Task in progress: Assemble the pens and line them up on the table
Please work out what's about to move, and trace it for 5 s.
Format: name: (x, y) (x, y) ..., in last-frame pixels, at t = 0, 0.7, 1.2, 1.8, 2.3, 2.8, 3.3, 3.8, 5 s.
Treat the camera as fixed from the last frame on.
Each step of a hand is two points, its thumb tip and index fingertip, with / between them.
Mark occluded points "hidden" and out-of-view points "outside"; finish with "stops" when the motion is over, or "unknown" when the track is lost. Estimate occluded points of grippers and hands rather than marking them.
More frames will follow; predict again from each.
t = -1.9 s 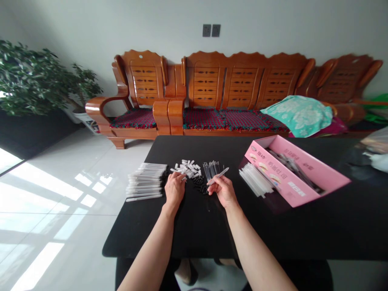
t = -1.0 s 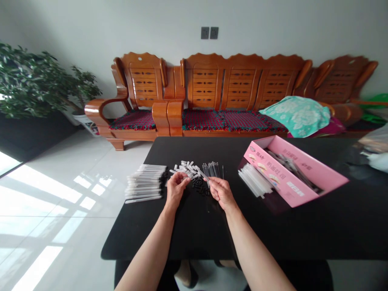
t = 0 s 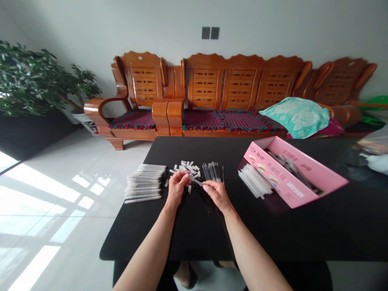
translucent white pen: (199, 183) (201, 185) (196, 182) (194, 184) (196, 182) (137, 168) (114, 176) hidden hidden
left hand: (189, 175)/(189, 174) (194, 178)/(193, 176) (187, 175)/(191, 172) (187, 174)/(189, 177) (189, 175)/(192, 176) (139, 161)/(139, 162) (135, 166)/(134, 169) (177, 168)/(180, 166) (184, 176)/(187, 175)

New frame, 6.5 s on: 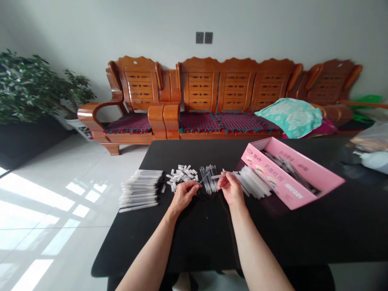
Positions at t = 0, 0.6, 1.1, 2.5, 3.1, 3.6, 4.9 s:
translucent pen barrel: (223, 175) (224, 177) (211, 183) (221, 177) (221, 177) (221, 177) (213, 181)
left hand: (199, 185)/(201, 187) (199, 187)/(200, 191) (197, 181)/(200, 170) (210, 197)/(212, 198) (208, 197)/(211, 198) (205, 191)/(207, 191) (200, 185)/(199, 184)
right hand: (227, 174)/(223, 174) (227, 174)/(223, 176) (211, 182)/(207, 183) (223, 176)/(221, 176) (224, 176)/(222, 176) (223, 177)/(221, 176) (217, 179)/(213, 179)

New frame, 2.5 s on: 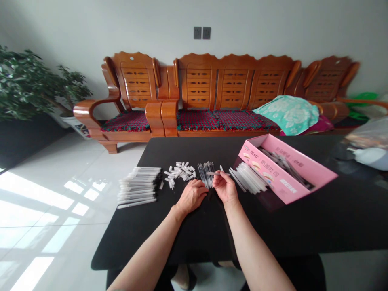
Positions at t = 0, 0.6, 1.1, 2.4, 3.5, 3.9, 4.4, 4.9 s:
translucent pen barrel: (218, 173) (219, 173) (218, 174) (210, 177) stops
small black pen tip: hidden hidden (203, 187) (198, 181) (199, 179) (198, 179) hidden hidden
left hand: (207, 193)/(209, 194) (205, 193)/(209, 194) (203, 187)/(205, 186) (198, 181)/(196, 180) (198, 181)/(196, 180) (199, 181)/(197, 181) (198, 180)/(197, 180) (198, 180)/(196, 185)
right hand: (220, 172)/(218, 172) (221, 172)/(219, 172) (221, 173)/(219, 172) (214, 175)/(211, 175) stops

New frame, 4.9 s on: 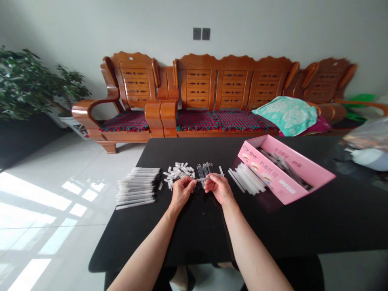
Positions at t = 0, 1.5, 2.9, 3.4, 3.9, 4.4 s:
translucent pen barrel: (208, 179) (210, 178) (193, 182) (193, 183) (194, 184) (197, 185)
small white pen cap: hidden hidden (183, 175) (183, 175) (188, 179) (191, 181)
left hand: (197, 181)/(195, 185) (197, 183)/(195, 180) (183, 177)/(183, 175) (182, 176)/(183, 175) (187, 177)/(188, 175) (192, 178)/(192, 183)
right hand: (211, 176)/(208, 177) (213, 174)/(210, 177) (198, 186)/(192, 188) (198, 187)/(192, 189) (198, 186)/(192, 190) (200, 186)/(196, 192)

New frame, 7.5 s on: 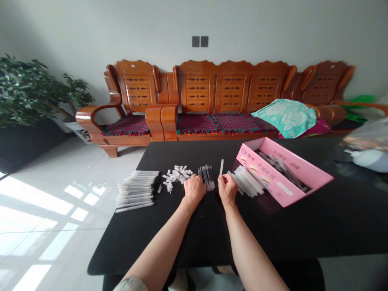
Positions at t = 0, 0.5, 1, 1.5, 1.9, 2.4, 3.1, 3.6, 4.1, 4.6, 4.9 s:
translucent pen barrel: (221, 171) (222, 172) (229, 175) (227, 176) (227, 176) (223, 177) (224, 176) (221, 179) (214, 179) stops
thin black ink refill: (202, 174) (204, 170) (208, 179) (208, 182) (208, 182) (210, 183) hidden hidden hidden hidden hidden
left hand: (204, 184)/(201, 183) (199, 179)/(199, 181) (197, 186)/(198, 188) (198, 187)/(198, 189) (198, 184)/(198, 185) (202, 187)/(202, 188) (195, 187)/(196, 186) (203, 190)/(203, 192) (202, 186)/(202, 184) stops
right hand: (221, 176)/(220, 178) (220, 175)/(220, 177) (230, 176)/(228, 177) (228, 176)/(227, 177) (227, 177)/(227, 177) (223, 177)/(222, 176) (224, 178)/(223, 176) (221, 179)/(219, 177) (215, 180)/(214, 179) stops

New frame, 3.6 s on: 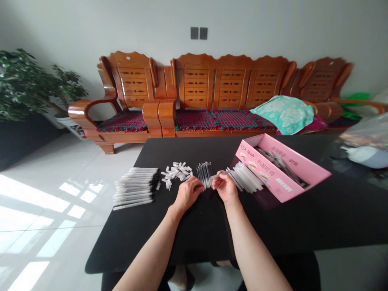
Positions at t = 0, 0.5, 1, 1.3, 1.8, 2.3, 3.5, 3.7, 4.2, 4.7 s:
translucent pen barrel: (221, 175) (214, 176) stops
left hand: (202, 187)/(202, 188) (201, 183)/(201, 181) (203, 184)/(201, 183) (202, 183)/(201, 182) (200, 181)/(200, 181) (201, 182)/(199, 182) (200, 180)/(199, 181) (200, 180)/(199, 187) stops
right hand: (220, 176)/(219, 174) (214, 177)/(214, 175) stops

